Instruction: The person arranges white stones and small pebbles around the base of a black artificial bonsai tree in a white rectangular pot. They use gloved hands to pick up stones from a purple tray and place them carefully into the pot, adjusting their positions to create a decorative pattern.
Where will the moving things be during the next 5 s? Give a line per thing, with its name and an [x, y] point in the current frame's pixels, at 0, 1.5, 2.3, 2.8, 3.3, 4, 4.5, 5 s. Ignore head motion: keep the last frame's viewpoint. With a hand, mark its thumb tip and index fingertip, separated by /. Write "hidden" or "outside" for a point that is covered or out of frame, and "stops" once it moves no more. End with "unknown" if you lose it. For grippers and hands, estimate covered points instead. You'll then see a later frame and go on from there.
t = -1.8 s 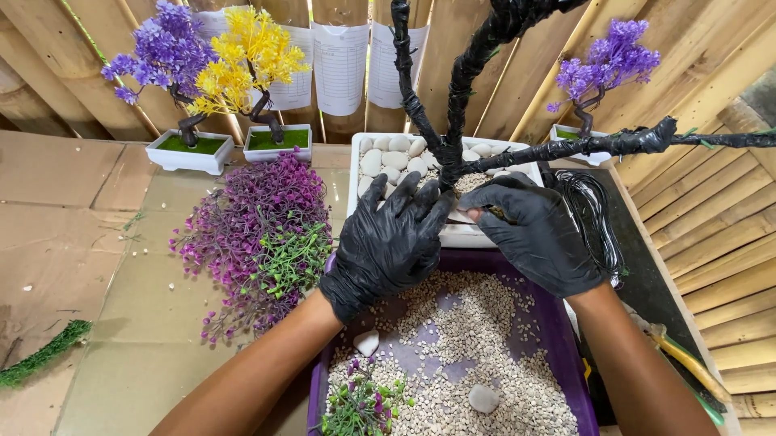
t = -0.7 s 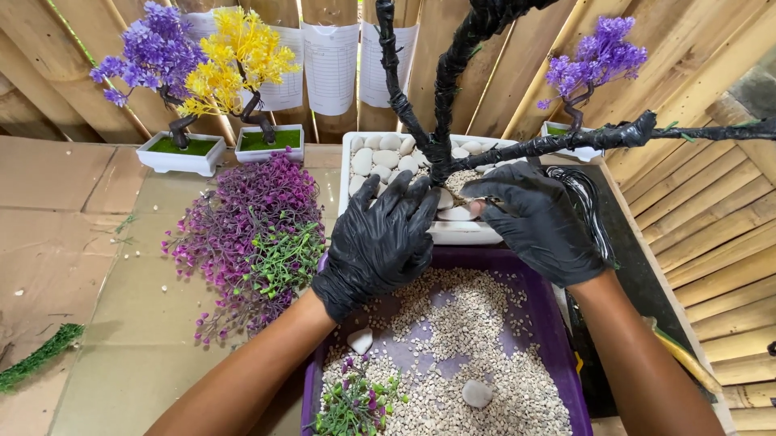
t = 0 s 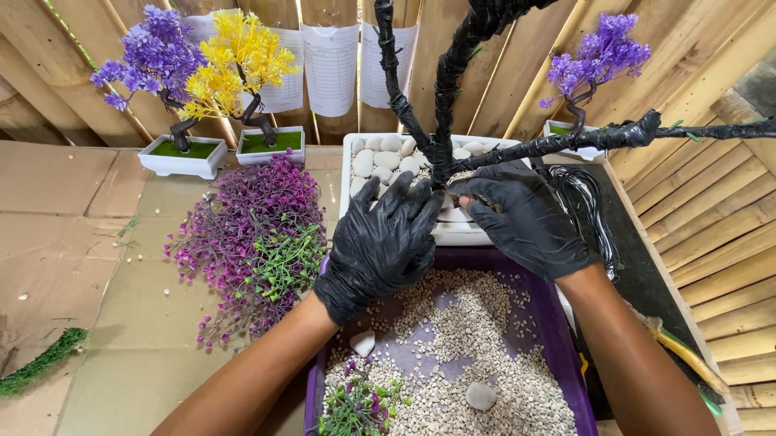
left hand: [431, 238]/[445, 191] [435, 236]/[438, 191] [431, 232]/[433, 187] [432, 233]/[434, 190] [432, 238]/[440, 190] [438, 242]/[445, 202] [440, 238]/[456, 202] [436, 233]/[452, 203]
right hand: [453, 196]/[447, 185] [475, 208]/[451, 189] [471, 201]/[438, 194] [467, 208]/[443, 199] [466, 214]/[439, 201] [475, 229]/[478, 215] [457, 228]/[468, 205] [463, 231]/[466, 214]

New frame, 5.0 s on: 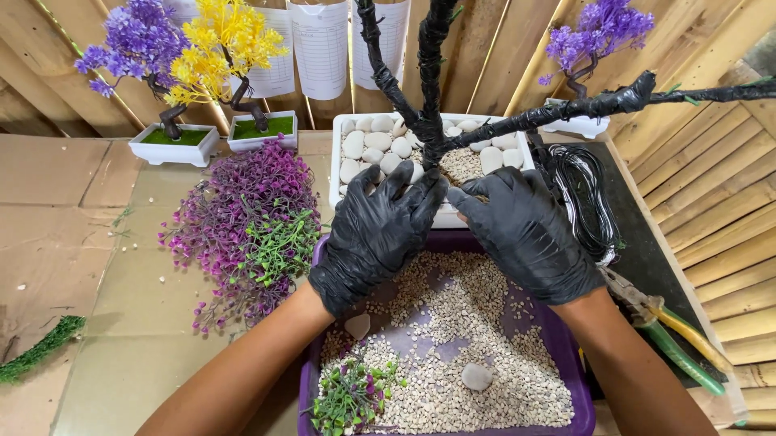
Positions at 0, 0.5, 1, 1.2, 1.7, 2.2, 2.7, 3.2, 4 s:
round flat white stone: [477, 377] [477, 377] [473, 376] [483, 325] [459, 348] stops
triangular white stone: [358, 326] [358, 326] [358, 326] [358, 326] [358, 326] [358, 332] [391, 335] [434, 339] [434, 339]
small greyish white stone: hidden hidden hidden hidden [354, 272] [354, 272] [354, 272] [402, 244] [499, 188]
left hand: [428, 214]/[443, 182] [424, 224]/[432, 180] [419, 221]/[423, 180] [423, 225]/[434, 178] [406, 208]/[415, 173] [407, 209]/[414, 171] [408, 210]/[412, 172] [396, 205]/[407, 161] [398, 205]/[404, 160]
right hand: [455, 211]/[457, 193] [449, 314]/[452, 300] [474, 375]/[481, 376] [486, 333]/[487, 325] [418, 328]/[414, 316] [356, 340]/[362, 320] [421, 315]/[428, 308] [346, 287]/[343, 274] [495, 183]/[490, 171]

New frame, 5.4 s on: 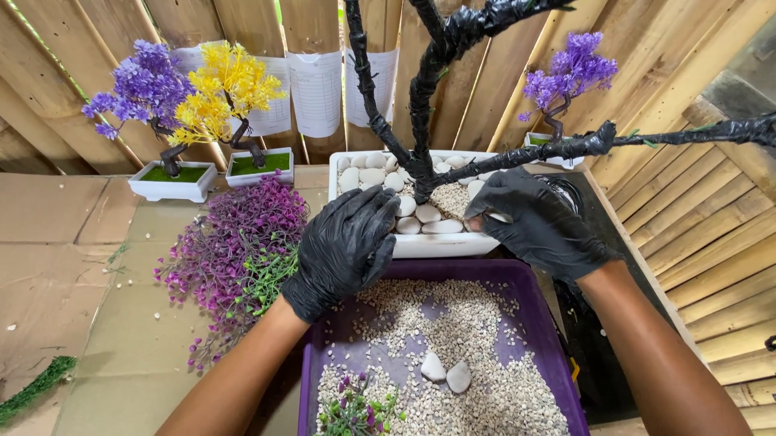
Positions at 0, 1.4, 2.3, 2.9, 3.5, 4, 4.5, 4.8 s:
round flat white stone: [458, 377] [458, 377] [458, 377] [458, 377] [458, 377] [458, 377] [462, 389] [480, 293]
left hand: [392, 236]/[400, 197] [433, 261]/[439, 220] [435, 263]/[436, 218] [432, 264]/[434, 220] [434, 266]/[433, 223] [433, 268]/[434, 224] [432, 262]/[438, 219] [431, 261]/[437, 218]
right hand: [462, 224]/[465, 210] [474, 184]/[481, 177] [448, 183]/[457, 171] [454, 185]/[465, 177] [453, 193]/[472, 187] [464, 193]/[478, 189] [458, 385]/[470, 382] [491, 298]/[481, 294]

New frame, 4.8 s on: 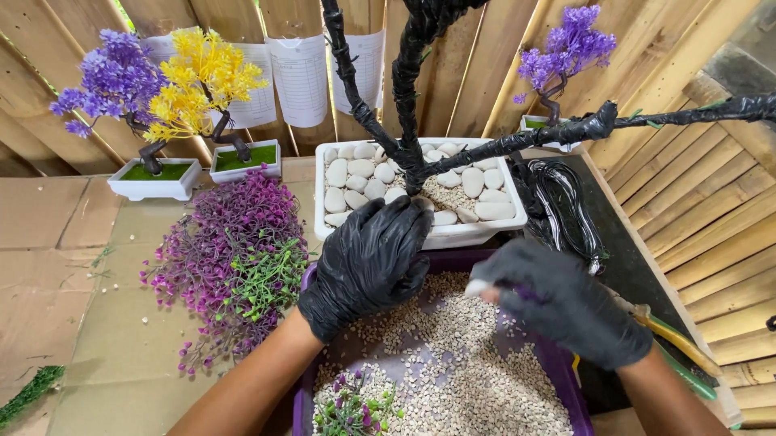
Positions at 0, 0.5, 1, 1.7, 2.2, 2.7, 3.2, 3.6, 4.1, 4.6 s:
round flat white stone: [477, 287] [450, 181] [454, 196] [452, 195] [450, 196] hidden hidden hidden hidden [457, 201]
left hand: [425, 257]/[429, 212] [428, 262]/[434, 218] [428, 268]/[434, 221] [426, 264]/[435, 219] [428, 261]/[437, 218] [428, 263]/[436, 220] [413, 241]/[371, 161] [418, 252]/[388, 177] [410, 250]/[405, 192] [409, 255]/[397, 191]
right hand: [488, 294]/[478, 288] [463, 187]/[464, 168] [469, 192]/[459, 179] [455, 205]/[449, 203] [444, 201]/[448, 207] [447, 201]/[451, 180] [468, 238]/[450, 191] [458, 234]/[448, 198] [448, 244]/[437, 211] [435, 345]/[436, 289]

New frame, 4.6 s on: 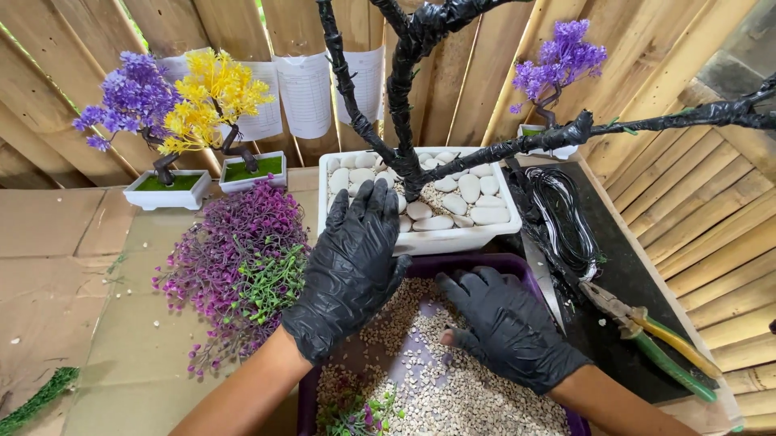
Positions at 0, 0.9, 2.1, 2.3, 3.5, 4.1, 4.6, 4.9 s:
right hand: [433, 342]/[435, 288] [467, 273]/[460, 309] [545, 106]/[474, 101] [553, 108]/[474, 96] [465, 250]/[465, 223] [459, 263]/[455, 220] [459, 256]/[458, 209] [448, 253]/[441, 199]

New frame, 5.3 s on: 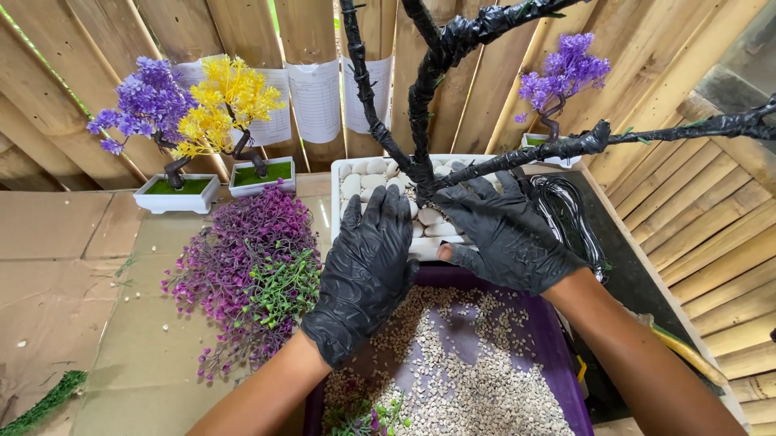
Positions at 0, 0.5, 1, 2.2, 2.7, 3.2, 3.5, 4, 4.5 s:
handful of small pebbles: hidden hidden hidden [503, 266] [471, 175] [447, 199] stops
left hand: [417, 262]/[414, 204] [420, 262]/[417, 205] [420, 258]/[415, 205] [431, 270]/[423, 209] [431, 263]/[421, 205] [426, 258]/[420, 203] [423, 251]/[413, 199] [426, 258]/[418, 204] [426, 265]/[420, 208]
right hand: [439, 245]/[436, 199] [461, 314]/[453, 288] [447, 419]/[461, 409] [502, 246]/[476, 255] [501, 130]/[478, 142] [525, 126]/[467, 132] [468, 206]/[466, 185] [454, 238]/[450, 195] [463, 248]/[456, 201]

